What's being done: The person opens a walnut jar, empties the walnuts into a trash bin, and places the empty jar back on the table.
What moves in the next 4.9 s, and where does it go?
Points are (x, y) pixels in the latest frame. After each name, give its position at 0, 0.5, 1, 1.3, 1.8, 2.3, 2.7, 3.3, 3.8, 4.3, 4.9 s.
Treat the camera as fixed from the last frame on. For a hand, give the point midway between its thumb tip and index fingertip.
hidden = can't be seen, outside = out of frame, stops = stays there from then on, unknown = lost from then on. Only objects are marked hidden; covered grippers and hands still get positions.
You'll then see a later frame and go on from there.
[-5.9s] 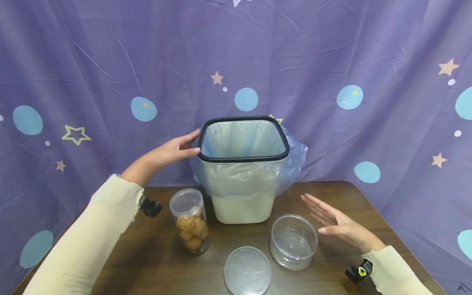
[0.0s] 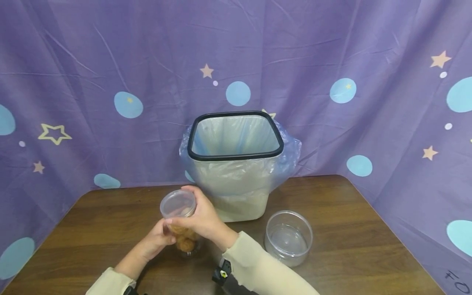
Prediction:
tall clear jar of walnuts: (184, 231) (186, 235) (191, 237) (198, 236) (206, 236) (213, 235) (216, 238) (217, 238) (216, 238) (216, 246) (216, 244)
small clear plastic jar lid: (178, 204) (183, 206) (197, 203) (209, 203) (223, 202) (235, 201) (241, 207) (246, 208) (246, 209) (244, 211) (242, 210)
right hand: (170, 204) (175, 204) (189, 203) (199, 202) (212, 200) (226, 199) (232, 205) stops

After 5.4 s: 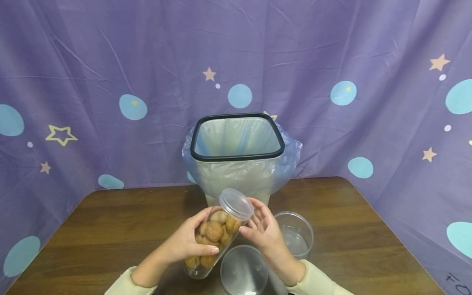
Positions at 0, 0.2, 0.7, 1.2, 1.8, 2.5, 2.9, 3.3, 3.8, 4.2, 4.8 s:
tall clear jar of walnuts: (214, 236) (213, 236) (217, 240) (217, 245) (216, 240) (215, 238) (216, 239) (216, 242) (215, 247) (214, 250) (212, 236)
small clear plastic jar lid: (237, 204) (236, 204) (243, 213) (245, 215) (241, 208) (241, 207) (242, 210) (244, 213) (244, 216) (244, 218) (239, 207)
left hand: (215, 228) (215, 228) (220, 234) (219, 238) (217, 232) (218, 231) (218, 233) (219, 235) (218, 241) (217, 243) (214, 229)

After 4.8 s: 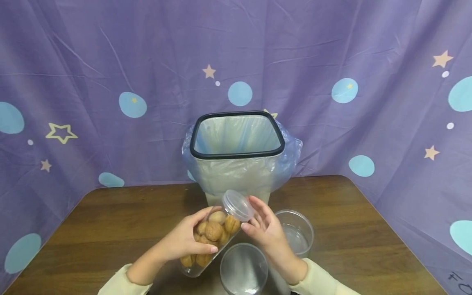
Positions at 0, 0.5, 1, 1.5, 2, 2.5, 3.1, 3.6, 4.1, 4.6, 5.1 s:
tall clear jar of walnuts: (212, 234) (213, 238) (212, 240) (211, 245) (210, 249) (206, 240) (208, 241) (207, 246) (206, 250) (204, 254) (202, 253)
small clear plastic jar lid: (238, 205) (240, 209) (242, 212) (241, 213) (242, 218) (234, 209) (236, 212) (239, 218) (237, 221) (236, 225) (240, 223)
left hand: (214, 228) (215, 230) (216, 233) (215, 237) (214, 244) (210, 232) (211, 233) (211, 238) (209, 244) (207, 250) (205, 247)
right hand: (240, 210) (238, 214) (237, 214) (235, 214) (235, 217) (240, 216) (238, 216) (235, 217) (232, 220) (232, 225) (235, 223)

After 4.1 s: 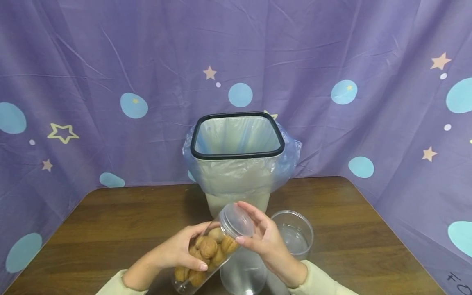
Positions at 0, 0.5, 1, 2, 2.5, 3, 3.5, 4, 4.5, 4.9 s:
tall clear jar of walnuts: (206, 250) (205, 253) (203, 252) (191, 237) (184, 227) (182, 225) (179, 219) (178, 212) (177, 211) (174, 208)
small clear plastic jar lid: (237, 221) (236, 224) (240, 223) (248, 225) (242, 234) (222, 253) (207, 263) (200, 271) (196, 273) (195, 275)
left hand: (209, 244) (208, 250) (205, 247) (190, 228) (183, 220) (182, 218) (179, 211) (178, 205) (176, 202) (172, 201)
right hand: (232, 220) (232, 225) (236, 223) (242, 225) (236, 232) (216, 249) (201, 259) (193, 266) (189, 270) (188, 272)

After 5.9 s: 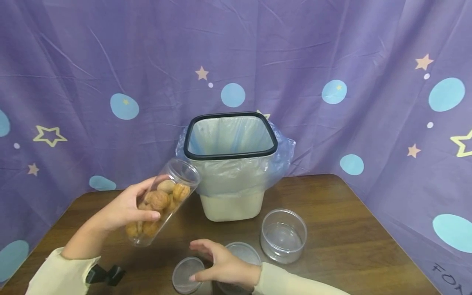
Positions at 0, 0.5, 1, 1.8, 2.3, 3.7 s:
tall clear jar of walnuts: (161, 202) (155, 192) (152, 178) (153, 160) (156, 151) (170, 123)
left hand: (159, 196) (155, 184) (152, 169) (154, 152) (158, 142) (173, 116)
right hand: (185, 259) (202, 218) (229, 182) (265, 139) (262, 133) (263, 134)

